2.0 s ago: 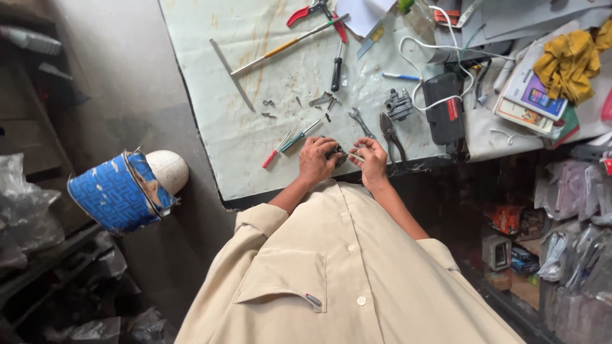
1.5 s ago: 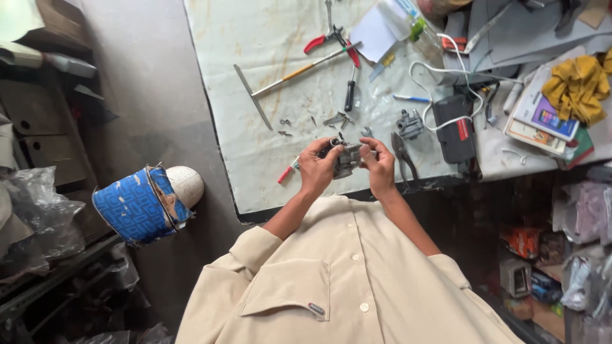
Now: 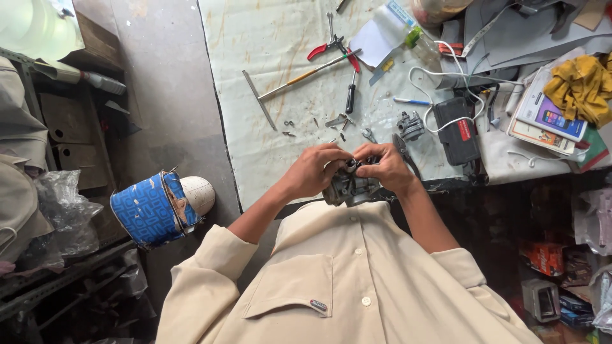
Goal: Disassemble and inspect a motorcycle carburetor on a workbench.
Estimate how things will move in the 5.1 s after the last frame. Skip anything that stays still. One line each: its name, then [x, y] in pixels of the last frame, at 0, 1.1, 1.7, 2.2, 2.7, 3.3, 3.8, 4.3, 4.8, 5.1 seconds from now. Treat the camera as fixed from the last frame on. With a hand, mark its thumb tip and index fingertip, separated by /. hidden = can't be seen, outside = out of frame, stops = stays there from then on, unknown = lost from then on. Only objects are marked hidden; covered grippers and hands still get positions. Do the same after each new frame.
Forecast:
grey metal carburetor: [349, 184] [360, 206] [360, 211] [362, 214] [368, 221] [373, 217] [382, 224] [392, 233] [396, 235] [393, 237]
left hand: [341, 163]/[351, 159] [363, 193]/[360, 177] [360, 192]/[361, 182] [360, 193]/[365, 188] [369, 204]/[356, 190] [372, 196]/[363, 184] [381, 202]/[371, 189] [387, 212]/[373, 198] [392, 210]/[380, 198] [394, 214]/[382, 200]
right hand: [358, 175]/[354, 163] [372, 180]/[366, 173] [366, 182]/[360, 175] [370, 191]/[353, 183] [377, 196]/[362, 185] [376, 189]/[368, 182] [393, 196]/[370, 188] [385, 206]/[376, 194] [388, 203]/[384, 197] [386, 205]/[386, 203]

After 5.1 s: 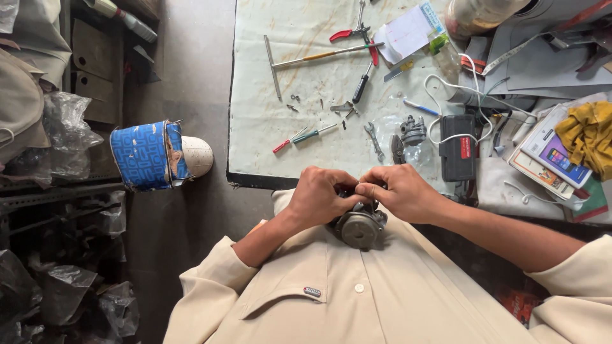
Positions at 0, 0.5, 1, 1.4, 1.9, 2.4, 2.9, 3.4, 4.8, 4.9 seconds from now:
grey metal carburetor: [360, 222] [359, 215] [353, 215] [351, 217] [348, 216] [347, 216] [346, 216] [345, 215] [348, 221] [348, 221]
small metal lever bracket: hidden [392, 175] [377, 164] [356, 172] [347, 174] [345, 179] [344, 181] [343, 178] [348, 184] [349, 184]
left hand: [365, 197]/[358, 184] [360, 191]/[350, 184] [353, 191]/[344, 185] [348, 191]/[342, 186] [345, 189]/[340, 184] [343, 189]/[338, 184] [340, 190]/[336, 184] [341, 188]/[336, 184] [342, 192]/[341, 188] [341, 192]/[341, 188]
right hand: [360, 188]/[361, 189] [377, 160]/[370, 148] [374, 176]/[368, 157] [355, 184]/[340, 161] [357, 187]/[338, 153] [356, 187]/[335, 161] [357, 191]/[337, 168] [359, 188]/[335, 158] [352, 193]/[338, 177] [353, 191]/[342, 176]

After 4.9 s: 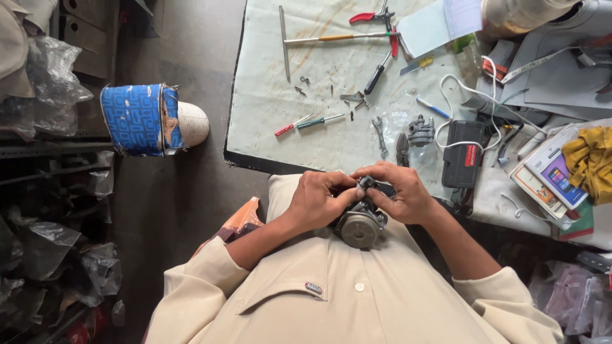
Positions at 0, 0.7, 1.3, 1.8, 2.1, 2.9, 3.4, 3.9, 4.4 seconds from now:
left hand: [358, 191]/[356, 185] [356, 198]/[365, 190] [354, 189]/[352, 182] [352, 188]/[350, 183] [350, 196]/[356, 186] [344, 189]/[352, 183] [353, 187]/[355, 172] [351, 186]/[361, 175] [342, 186]/[347, 182]
right hand: [369, 190]/[360, 173] [369, 190]/[362, 172] [370, 195]/[360, 177] [369, 202]/[361, 185] [372, 203]/[367, 189] [370, 203]/[364, 188] [366, 200]/[362, 187] [362, 197]/[360, 184] [357, 201]/[349, 188]

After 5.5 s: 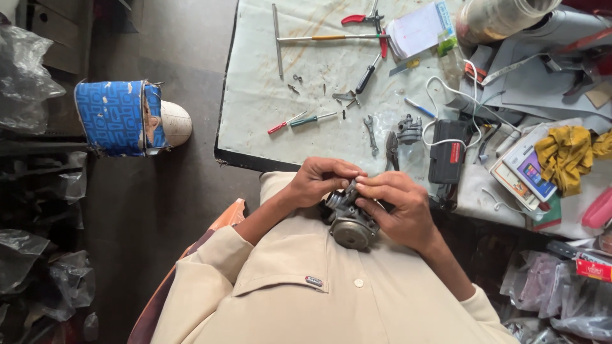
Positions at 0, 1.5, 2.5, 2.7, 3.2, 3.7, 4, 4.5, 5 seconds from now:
grey metal carburetor: [351, 219] [363, 190] [363, 155] [362, 155] [364, 161] [361, 165] [360, 169] [358, 170] [358, 174]
small red-handled screwdriver: [285, 123] [285, 123] [292, 124] [329, 133] [340, 136] [350, 138] [348, 146] [344, 152] [348, 159]
left hand: [347, 185]/[355, 176] [352, 171]/[361, 154] [303, 124]/[299, 123] [337, 137]/[340, 132] [338, 153]/[334, 149] [341, 163]/[333, 160] [335, 167]/[329, 165] [340, 167]/[329, 168] [339, 181]/[333, 178]
right hand: [358, 201]/[360, 188] [391, 206]/[371, 156] [384, 162]/[382, 129] [381, 165]/[377, 132] [382, 172]/[380, 137] [373, 178]/[373, 142] [367, 184]/[372, 139] [360, 187]/[358, 142] [357, 181]/[360, 150]

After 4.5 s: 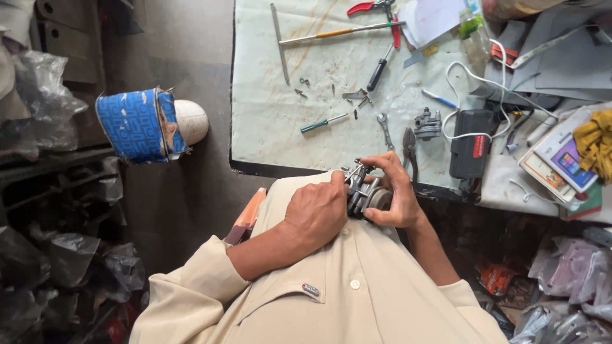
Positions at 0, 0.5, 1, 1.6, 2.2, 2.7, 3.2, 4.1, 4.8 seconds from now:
grey metal carburetor: [363, 191] [365, 193] [370, 195] [370, 198] [369, 196] [367, 196] [363, 197] [356, 199] [357, 203]
small red-handled screwdriver: [348, 177] [352, 181] [354, 183] [355, 184] [356, 185] [351, 183] [345, 181] [338, 190] [337, 198]
left hand: [345, 189]/[334, 190] [345, 202]/[338, 199] [351, 205]/[349, 193] [350, 200]/[345, 196] [353, 196]/[345, 197] [349, 193]/[340, 193] [342, 185]/[336, 187] [335, 195]/[333, 203] [338, 201]/[336, 186]
right hand: [366, 210]/[363, 160] [364, 202]/[366, 167] [370, 199]/[371, 166] [379, 190]/[374, 154] [373, 164]/[373, 170] [376, 163]/[372, 168] [379, 167]/[369, 166] [358, 207]/[354, 165] [351, 224]/[352, 171]

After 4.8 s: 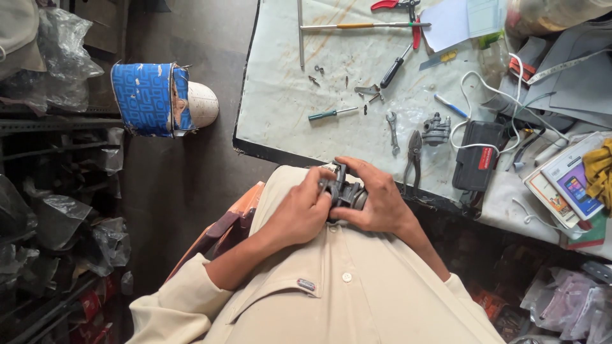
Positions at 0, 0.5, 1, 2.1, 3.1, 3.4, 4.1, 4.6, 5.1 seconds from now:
grey metal carburetor: [341, 192] [341, 193] [344, 193] [333, 191] [326, 185] [326, 185] [332, 192] [337, 191] [344, 165]
small red-handled screwdriver: [323, 186] [322, 191] [322, 196] [328, 163] [320, 154] [319, 150] [325, 161] [316, 156] [309, 122]
left hand: [323, 189]/[324, 174] [320, 201]/[314, 191] [330, 170]/[328, 177] [332, 168]/[336, 156] [325, 163]/[327, 155] [326, 164]/[331, 151] [328, 175]/[334, 161] [321, 188]/[333, 161] [310, 126]/[319, 119]
right hand: [333, 213]/[339, 158] [335, 206]/[338, 160] [334, 203]/[334, 160] [330, 199]/[337, 159] [321, 194]/[335, 154] [322, 194]/[338, 152] [324, 203]/[340, 167] [363, 202]/[342, 165] [332, 189]/[365, 141]

